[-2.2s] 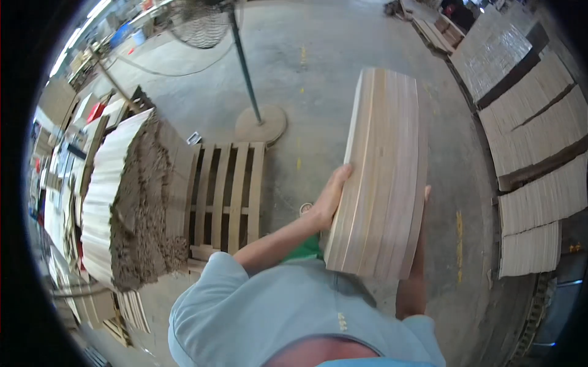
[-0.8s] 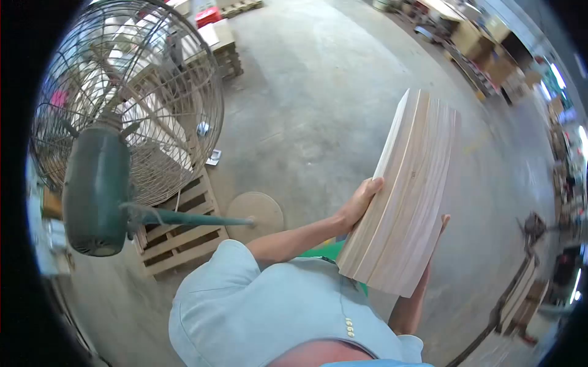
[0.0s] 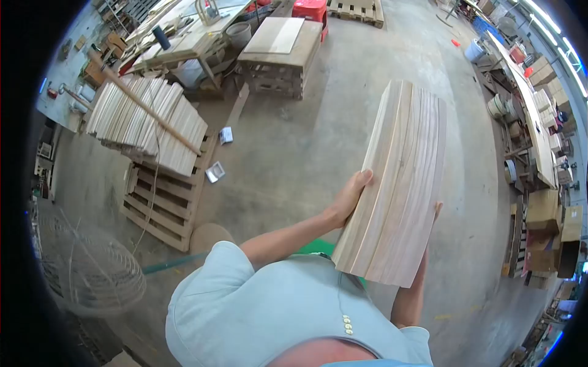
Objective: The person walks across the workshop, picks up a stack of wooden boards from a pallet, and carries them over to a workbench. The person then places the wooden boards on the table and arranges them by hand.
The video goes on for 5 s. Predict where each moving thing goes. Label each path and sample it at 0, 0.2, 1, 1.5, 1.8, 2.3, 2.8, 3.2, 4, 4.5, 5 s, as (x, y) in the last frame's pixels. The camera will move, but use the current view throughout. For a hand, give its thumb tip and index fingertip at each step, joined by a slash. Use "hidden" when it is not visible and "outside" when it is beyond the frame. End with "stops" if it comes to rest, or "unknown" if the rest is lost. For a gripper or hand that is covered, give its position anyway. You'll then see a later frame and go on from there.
large stack of wooden slats: (398, 182) (413, 113) (390, 1) outside outside outside outside outside outside stops
left hand: (369, 170)/(378, 179) (390, 99)/(396, 115) outside outside outside outside outside outside outside stops
right hand: (441, 203)/(419, 189) (451, 128)/(430, 125) (412, 6)/(403, 11) outside outside outside outside outside outside stops

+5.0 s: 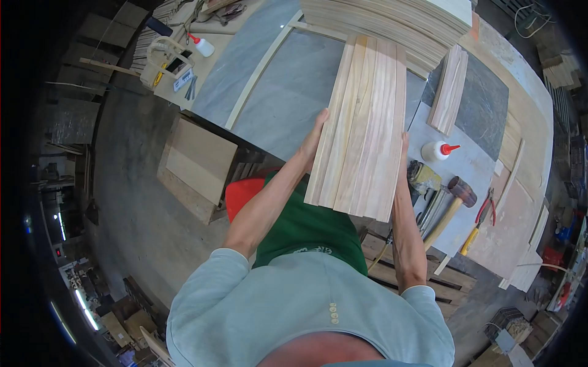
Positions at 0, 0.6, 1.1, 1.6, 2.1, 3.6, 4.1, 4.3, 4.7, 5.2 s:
large stack of wooden slats: (363, 125) (274, 122) (222, 58) (235, 48) (236, 47) (234, 47) (233, 47) (232, 49) (229, 57) (220, 59)
left hand: (325, 108)/(344, 117) (232, 117)/(262, 118) (196, 57)/(216, 59) (213, 42)/(231, 48) (214, 45)/(231, 54) (234, 30)/(235, 24) (227, 26)/(233, 25) (224, 35)/(231, 34) (221, 42)/(227, 40) (199, 62)/(213, 59)
right hand: (405, 134)/(381, 124) (315, 121)/(305, 116) (242, 51)/(241, 55) (251, 48)/(253, 53) (242, 45)/(251, 50) (243, 35)/(266, 40) (244, 35)/(265, 41) (240, 40)/(262, 45) (239, 43)/(255, 47) (226, 54)/(247, 58)

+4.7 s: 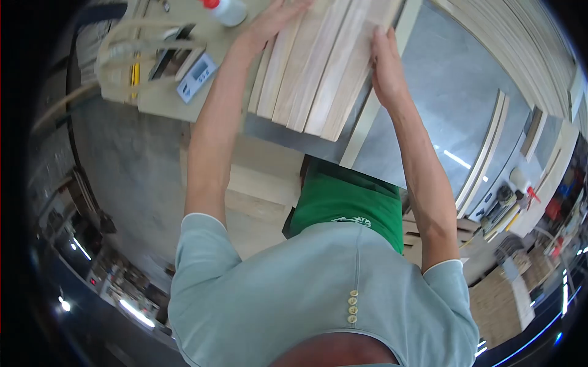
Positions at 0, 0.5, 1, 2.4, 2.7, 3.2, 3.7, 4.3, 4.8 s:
large stack of wooden slats: (329, 41) (320, 52) (313, 57) (314, 62) (314, 60) (315, 60) (315, 57) (319, 54) (320, 44)
left hand: (301, 4)/outside (275, 69)/(281, 42) (286, 73)/(290, 49) (320, 130)/(315, 118) (317, 127)/(315, 118) (320, 131)/(318, 123) (255, 76)/(245, 49) (287, 76)/(286, 38) (265, 27)/(262, 10)
right hand: (378, 30)/(380, 27) (364, 59)/(368, 48) (336, 75)/(346, 60) (339, 77)/(349, 60) (340, 76)/(350, 59) (343, 76)/(353, 59) (355, 54)/(353, 44) (342, 53)/(345, 41) (383, 31)/(370, 24)

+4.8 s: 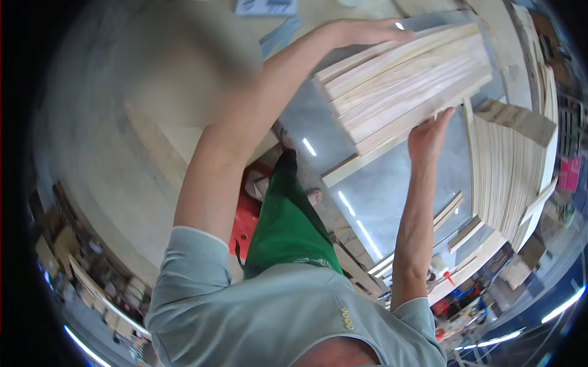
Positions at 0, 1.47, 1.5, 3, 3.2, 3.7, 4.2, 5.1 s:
large stack of wooden slats: (409, 81) (424, 83) (423, 82) (418, 83) (419, 84) stops
left hand: (425, 44)/(399, 24) (411, 72)/(425, 39) (411, 72)/(425, 38) (375, 85)/(389, 51) (381, 85)/(392, 50) (403, 73)/(408, 41) (418, 71)/(428, 38) (416, 52)/(404, 39)
right hand: (452, 110)/(434, 96) (428, 86)/(450, 107) (429, 86)/(450, 107) (443, 96)/(437, 95) (445, 96)/(439, 95) (445, 96)/(439, 95) (446, 96)/(442, 97) (452, 104)/(441, 104)

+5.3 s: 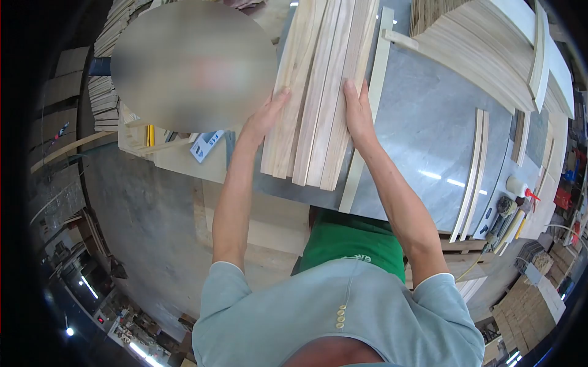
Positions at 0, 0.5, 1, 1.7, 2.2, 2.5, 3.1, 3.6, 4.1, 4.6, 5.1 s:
large stack of wooden slats: (322, 90) (328, 83) (332, 80) (318, 81) (312, 87) (311, 82) (318, 75) (318, 97) (329, 100) (318, 92) (318, 88)
left hand: (288, 91)/(283, 83) (323, 142)/(306, 98) (326, 141)/(307, 100) (283, 61)/(284, 60) (261, 46)/(288, 56) (259, 48)/(294, 62) (262, 36)/(295, 38) (265, 71)/(293, 74) (262, 106)/(290, 96) (278, 170)/(271, 137) (296, 184)/(261, 137)
right hand: (351, 83)/(362, 79) outside outside (358, 59)/(366, 61) (377, 65)/(374, 64) (371, 62)/(366, 58) (379, 36)/(366, 32) (368, 75)/(353, 72) (356, 104)/(346, 90) (359, 125)/(347, 122) (337, 149)/(345, 140)

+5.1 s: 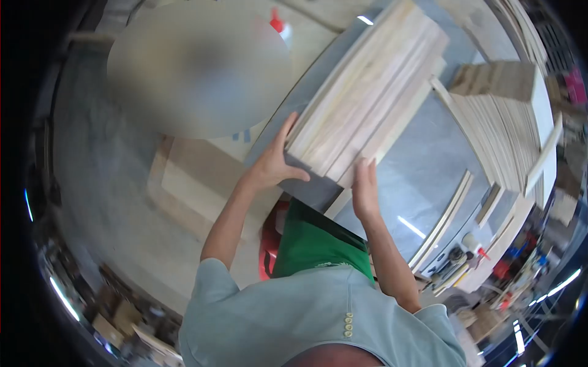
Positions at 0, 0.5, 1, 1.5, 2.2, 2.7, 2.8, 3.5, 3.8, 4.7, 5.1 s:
large stack of wooden slats: (367, 96) (373, 91) (362, 75) (383, 57) stops
pair of thin wooden slats: (445, 222) (445, 222) (445, 222) (445, 222) (446, 219) (384, 229) (357, 216) (284, 148) stops
small bundle of wooden slats: (544, 154) (544, 154) (544, 154) (544, 154) (544, 154) (544, 154) (544, 154) (544, 154) (544, 154) (548, 168) (488, 180)
left hand: (308, 176)/(293, 114) (313, 135)/(303, 99) (335, 82)/(327, 64) (328, 107)/(320, 89) (407, 277)/(410, 267) (394, 270)/(393, 260) (378, 254)/(377, 246) (299, 166)/(286, 156) (302, 173)/(277, 159) (291, 204)/(274, 189) (347, 239)/(341, 219)
right hand: (363, 160)/(364, 153) (379, 150)/(381, 140) (387, 101)/(390, 103) (415, 208)/(426, 198) (422, 256)/(437, 252) (392, 275)/(406, 263) (375, 267)/(389, 256) (380, 248)/(384, 234) (385, 250)/(389, 236) (540, 179)/(533, 162) (439, 238)/(430, 231)

